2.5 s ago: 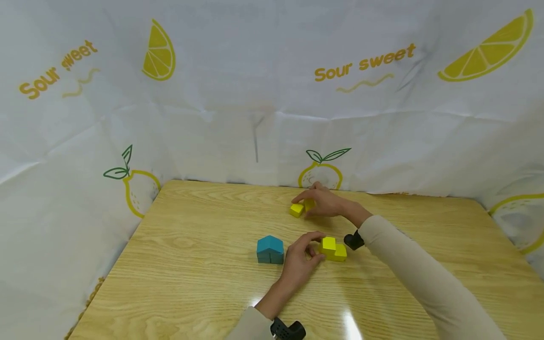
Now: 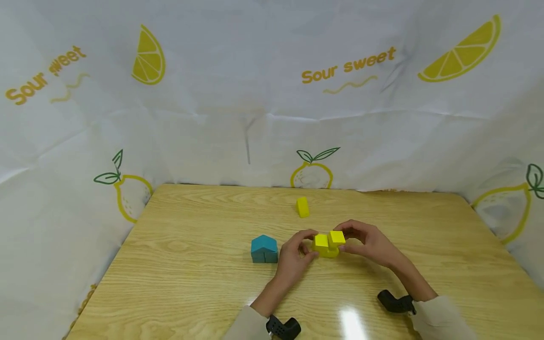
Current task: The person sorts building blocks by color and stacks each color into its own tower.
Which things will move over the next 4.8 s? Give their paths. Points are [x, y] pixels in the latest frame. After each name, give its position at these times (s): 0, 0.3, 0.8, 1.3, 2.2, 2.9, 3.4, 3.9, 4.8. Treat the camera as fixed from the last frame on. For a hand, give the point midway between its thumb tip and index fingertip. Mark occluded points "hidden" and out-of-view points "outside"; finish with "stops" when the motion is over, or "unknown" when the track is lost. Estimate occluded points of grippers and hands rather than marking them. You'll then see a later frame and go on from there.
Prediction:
right hand: [345, 240] [345, 244] [343, 245] [342, 246] [344, 241] [339, 220] [321, 210] [309, 210] [315, 211]

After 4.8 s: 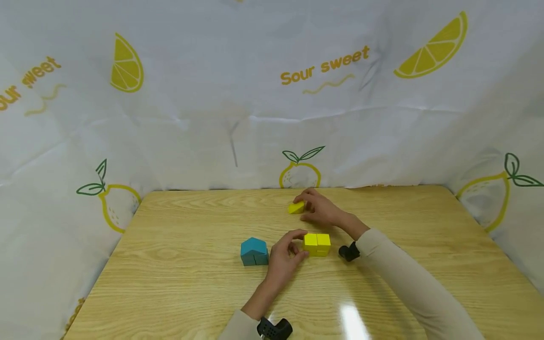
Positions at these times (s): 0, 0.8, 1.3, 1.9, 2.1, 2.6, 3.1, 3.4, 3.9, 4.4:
yellow triangular block: [296, 207] [297, 206] [307, 203] [321, 203] [324, 209] [330, 221] [322, 232] [319, 235] [316, 237] hidden
right hand: [304, 210] [308, 207] [315, 203] [330, 204] [334, 210] [340, 221] [332, 232] [329, 235] [325, 238] unknown

